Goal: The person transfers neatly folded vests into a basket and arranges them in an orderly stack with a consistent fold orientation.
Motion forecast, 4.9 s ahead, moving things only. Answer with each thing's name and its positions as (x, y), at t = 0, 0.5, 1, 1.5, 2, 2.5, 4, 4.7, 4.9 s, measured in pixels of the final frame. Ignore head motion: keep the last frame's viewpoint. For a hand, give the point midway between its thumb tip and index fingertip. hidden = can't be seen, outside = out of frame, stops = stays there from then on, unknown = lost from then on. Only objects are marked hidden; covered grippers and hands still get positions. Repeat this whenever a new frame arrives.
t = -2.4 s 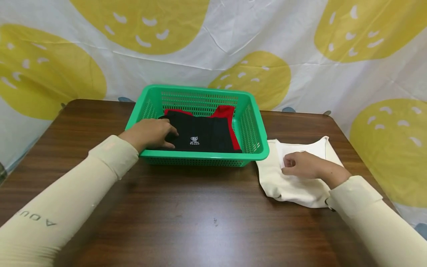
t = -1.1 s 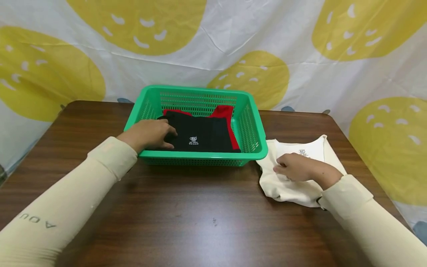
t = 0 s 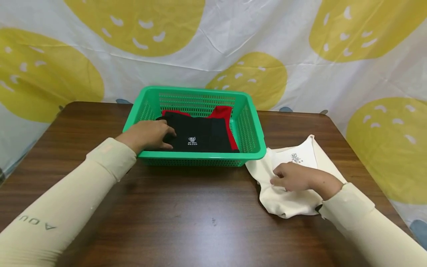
folded cream vest: (294, 180) (292, 181) (293, 180) (293, 181) (291, 189) (289, 203) (226, 220) (207, 219) (204, 219)
left hand: (174, 143) (174, 138) (178, 128) (198, 165) (206, 188) (207, 198) (192, 204) (178, 203) (176, 203)
right hand: (269, 178) (275, 168) (281, 168) (282, 174) (280, 183) (275, 196) (215, 211) (199, 211) (196, 210)

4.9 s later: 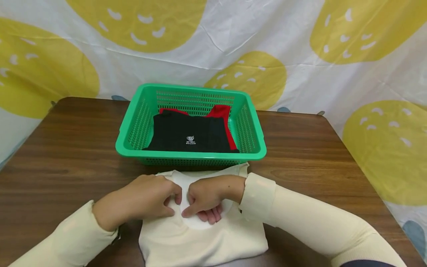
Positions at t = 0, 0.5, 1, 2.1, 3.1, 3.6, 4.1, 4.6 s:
folded cream vest: (202, 220) (203, 218) (204, 219) (206, 217) (206, 217) (204, 218) (205, 212) (203, 212)
left hand: (174, 203) (174, 204) (171, 201) (160, 194) (167, 200) (170, 197) (171, 188) (168, 187)
right hand: (194, 211) (204, 212) (234, 189) (246, 188) (231, 185) (227, 188) (234, 181) (235, 179)

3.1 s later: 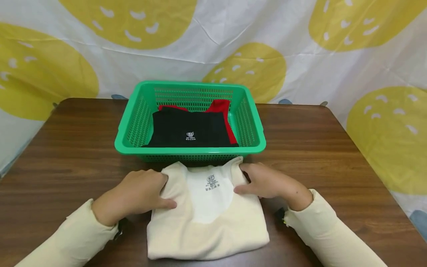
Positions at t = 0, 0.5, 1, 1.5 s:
left hand: (168, 196) (171, 193) (170, 184) (167, 183)

